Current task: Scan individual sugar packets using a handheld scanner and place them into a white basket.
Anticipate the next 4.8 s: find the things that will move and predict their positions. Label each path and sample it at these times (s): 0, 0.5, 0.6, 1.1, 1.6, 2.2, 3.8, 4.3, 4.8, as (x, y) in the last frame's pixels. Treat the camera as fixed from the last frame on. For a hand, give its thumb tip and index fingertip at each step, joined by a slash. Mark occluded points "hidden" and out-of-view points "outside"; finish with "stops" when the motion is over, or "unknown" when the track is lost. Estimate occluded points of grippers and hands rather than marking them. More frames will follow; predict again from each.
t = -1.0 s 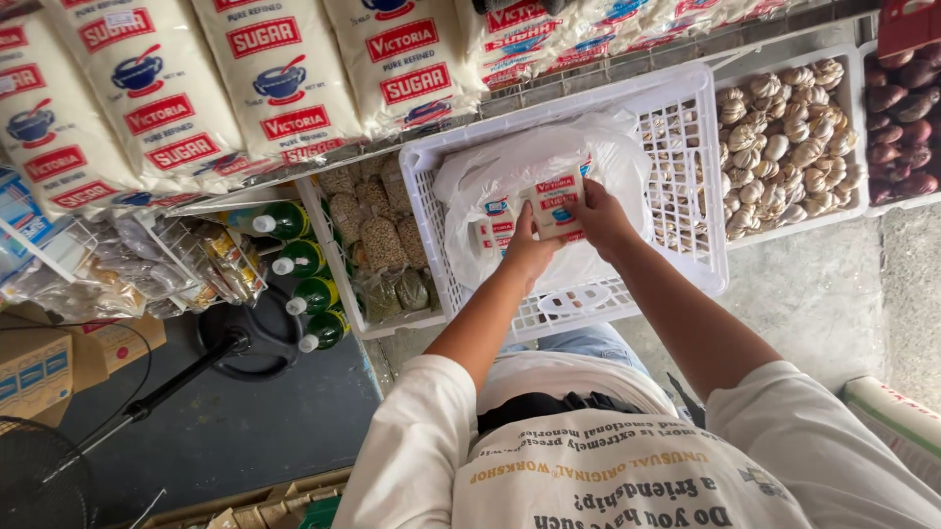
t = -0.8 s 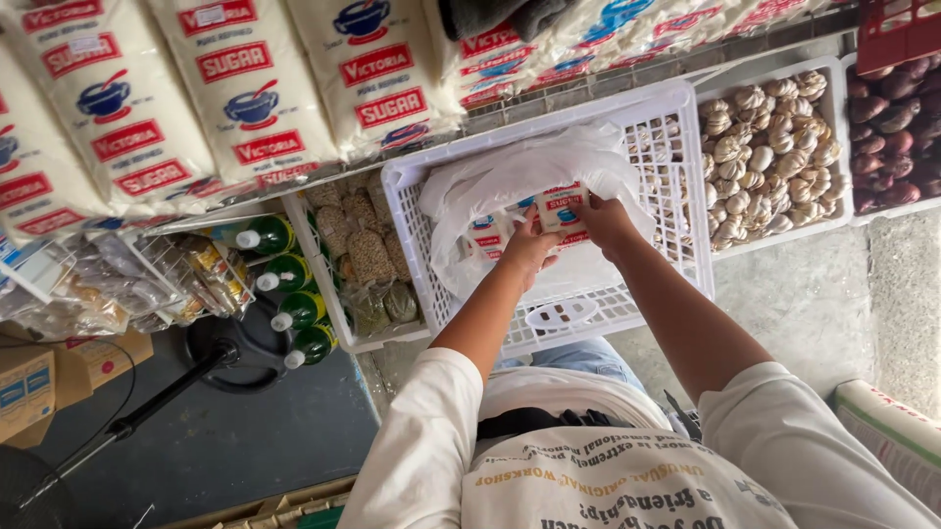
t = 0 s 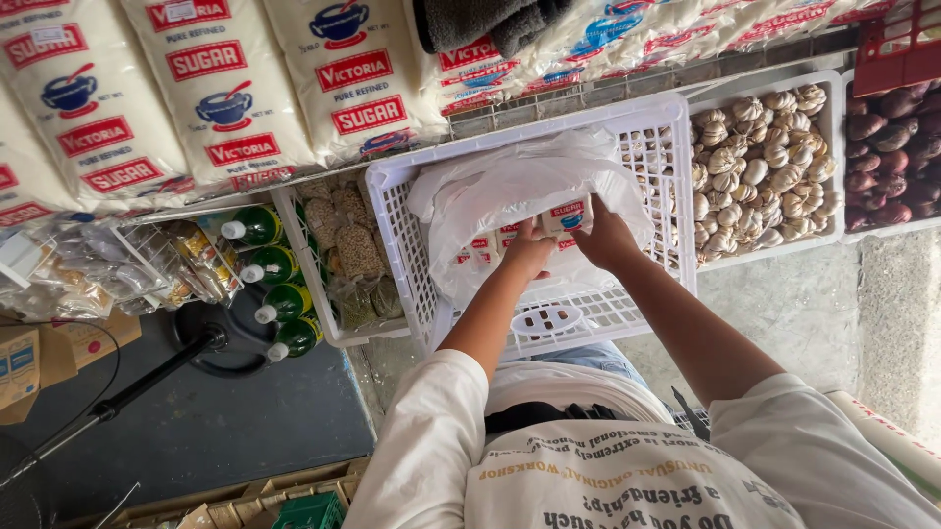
large Victoria sugar packet: hidden outside outside outside outside outside (376, 250) (403, 255) (424, 243)
dark grey folded cloth: (485, 19) (485, 19) (485, 19) (485, 19) (485, 19) (485, 19) outside (383, 60) (362, 264)
left hand: (557, 242)/(534, 210) (453, 226)/(472, 198) (369, 212)/(396, 184) (0, 178)/outside outside outside (321, 262)/(364, 228) (329, 252)/(390, 227) (303, 223)/(410, 199)
right hand: (575, 234)/(593, 189) (468, 240)/(450, 209) (397, 240)/(366, 201) (69, 182)/outside outside outside (500, 54)/outside (496, 71)/(424, 8) (433, 290)/(371, 264)

